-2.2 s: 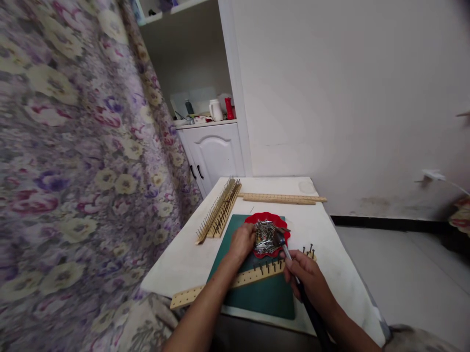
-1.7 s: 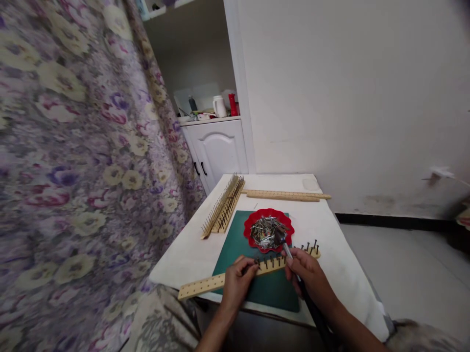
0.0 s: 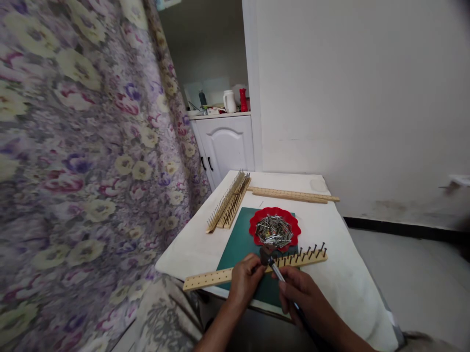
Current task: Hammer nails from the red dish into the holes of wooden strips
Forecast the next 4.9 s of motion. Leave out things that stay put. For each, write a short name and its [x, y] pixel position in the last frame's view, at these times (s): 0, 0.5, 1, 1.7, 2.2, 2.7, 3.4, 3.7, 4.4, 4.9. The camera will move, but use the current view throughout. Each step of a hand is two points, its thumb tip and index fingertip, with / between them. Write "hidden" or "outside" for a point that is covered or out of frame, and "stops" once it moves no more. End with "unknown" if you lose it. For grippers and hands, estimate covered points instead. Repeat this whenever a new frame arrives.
claw hammer with black grip: [287, 290] [290, 288] [320, 267] [324, 262] [322, 264] [319, 266] [316, 269] [315, 271] [310, 278] [304, 281]
metal nail: hidden hidden hidden hidden hidden hidden hidden [274, 226] [262, 257] [265, 259]
left hand: [263, 265]/[264, 275] [264, 266]/[266, 272] [253, 277]/[256, 267] [261, 243]/[265, 244] [267, 235]/[270, 235] [270, 235]/[272, 236] [272, 234]/[275, 235] [272, 230]/[273, 230] [263, 257]/[261, 259] [264, 258]/[263, 261]
right hand: [277, 281]/[274, 281] [281, 276]/[277, 275] [308, 249]/[302, 246] [313, 244]/[307, 243] [309, 244]/[306, 246] [307, 245]/[303, 247] [303, 247]/[300, 250] [302, 248]/[300, 251] [296, 257]/[293, 257] [290, 262]/[288, 263]

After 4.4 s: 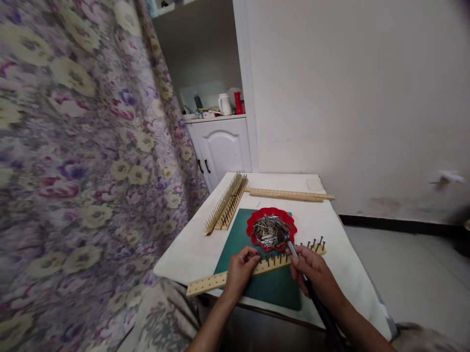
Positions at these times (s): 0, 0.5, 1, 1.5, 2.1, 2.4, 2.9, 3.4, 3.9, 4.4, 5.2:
claw hammer with black grip: [304, 275] [299, 278] [283, 284] [282, 285] [303, 269] [304, 268] [305, 270] [301, 274] [300, 277] [298, 278] [296, 280]
metal nail: hidden hidden hidden hidden hidden hidden hidden [256, 238] [275, 255] [260, 255] [261, 263]
left hand: [260, 257]/[258, 259] [261, 258]/[261, 260] [260, 260]/[262, 262] [258, 261]/[262, 262] [253, 252]/[256, 252] [252, 229]/[253, 231] [254, 227]/[255, 228] [254, 239]/[254, 242] [276, 259]/[272, 257] [262, 257]/[260, 257] [260, 265]/[262, 270]
right hand: [291, 255]/[288, 255] [285, 260]/[284, 261] [271, 270]/[270, 270] [270, 274]/[268, 274] [292, 252]/[288, 252] [293, 249]/[289, 250] [293, 249]/[291, 252] [287, 255]/[287, 254] [286, 259]/[285, 253] [285, 259]/[284, 256] [283, 262]/[282, 258]

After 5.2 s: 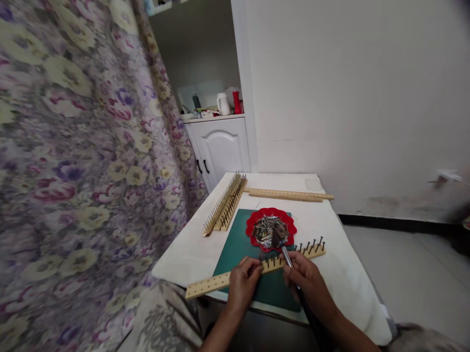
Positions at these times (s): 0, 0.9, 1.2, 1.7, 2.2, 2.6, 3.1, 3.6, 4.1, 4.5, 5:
claw hammer with black grip: [297, 282] [284, 290] [285, 290] [284, 292] [289, 285] [316, 265] [316, 263] stops
left hand: [260, 266]/[262, 271] [259, 267]/[260, 274] [259, 267]/[261, 274] [259, 267]/[261, 274] [259, 267]/[261, 270] [253, 276]/[256, 268] [260, 277]/[261, 265] [253, 235]/[255, 235] [259, 232]/[260, 233] [259, 230]/[261, 232] [269, 234]/[271, 234]
right hand: [283, 263]/[282, 260] [273, 285]/[271, 279] [274, 285]/[272, 280] [272, 287]/[271, 283] [277, 277]/[275, 273] [304, 248]/[301, 245] [303, 247]/[300, 245] [302, 246]/[299, 245] [303, 245]/[300, 245] stops

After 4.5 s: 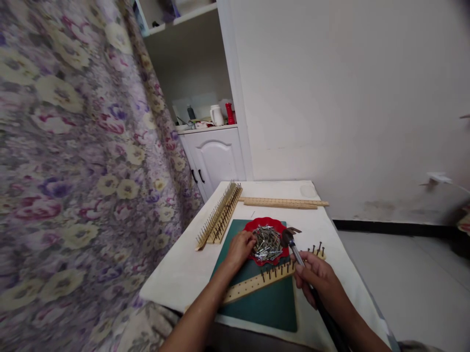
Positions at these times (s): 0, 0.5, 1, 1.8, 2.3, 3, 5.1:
claw hammer with black grip: [308, 278] [306, 278] [309, 278] [310, 283] [297, 299] [285, 308] [298, 288]
left hand: [253, 242]/[255, 245] [264, 247]/[266, 246] [265, 237]/[269, 238] unknown
right hand: [295, 262]/[295, 263] [293, 262]/[293, 264] [296, 262]/[297, 264] [295, 263]/[298, 266] [284, 281]/[281, 279] [271, 293]/[270, 292] [285, 269]/[283, 268]

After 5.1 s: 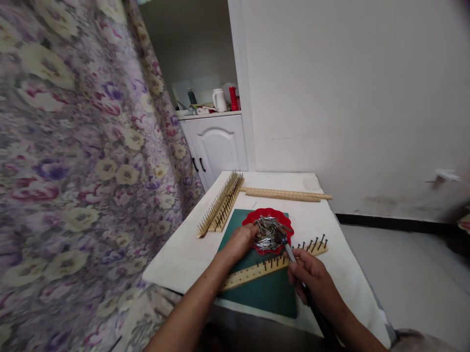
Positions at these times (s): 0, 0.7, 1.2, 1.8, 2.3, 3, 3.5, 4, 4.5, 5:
claw hammer with black grip: [301, 278] [296, 287] [294, 288] [284, 298] [281, 298] [297, 282] [309, 272] [312, 267] [313, 268] [308, 274]
metal nail: [258, 230] [257, 268] [259, 268] [259, 271] [258, 271] stops
metal nail: hidden hidden hidden hidden hidden hidden hidden hidden [277, 225] [280, 238]
left hand: [257, 236]/[257, 239] [255, 269]/[257, 272] [257, 269]/[259, 272] [258, 270]/[260, 277] [256, 272]/[258, 280] [256, 271]/[259, 275] [260, 236]/[265, 237] [273, 231]/[273, 233] [274, 229]/[275, 229] [276, 230]/[269, 229]
right hand: [288, 259]/[286, 257] [283, 267]/[281, 265] [281, 272]/[280, 269] [272, 289]/[269, 287] [269, 290]/[267, 289] [287, 267]/[284, 266] [298, 252]/[296, 256] [300, 247]/[301, 253] [302, 248]/[301, 253] [294, 253]/[293, 251]

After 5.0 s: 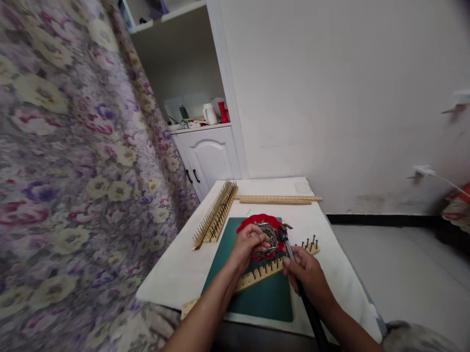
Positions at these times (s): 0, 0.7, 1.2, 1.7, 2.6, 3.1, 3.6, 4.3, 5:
claw hammer with black grip: [297, 276] [288, 289] [287, 286] [280, 290] [260, 300] [268, 294] [289, 277] [288, 275] [289, 283]
metal nail: [268, 242] [272, 281] [240, 270] [244, 274] [243, 276] [245, 275] stops
left hand: [267, 235]/[261, 235] [273, 287]/[274, 290] [242, 272]/[242, 274] [244, 274]/[246, 276] [242, 278]/[246, 284] [243, 277]/[246, 279] [242, 241]/[244, 242] [247, 231]/[249, 233] [238, 244]/[238, 246]
right hand: [283, 256]/[283, 255] [272, 277]/[274, 267] [273, 274]/[274, 267] [267, 282]/[268, 273] [250, 293]/[251, 290] [258, 287]/[258, 285] [277, 263]/[276, 263] [278, 263]/[277, 264] [277, 266]/[276, 267]

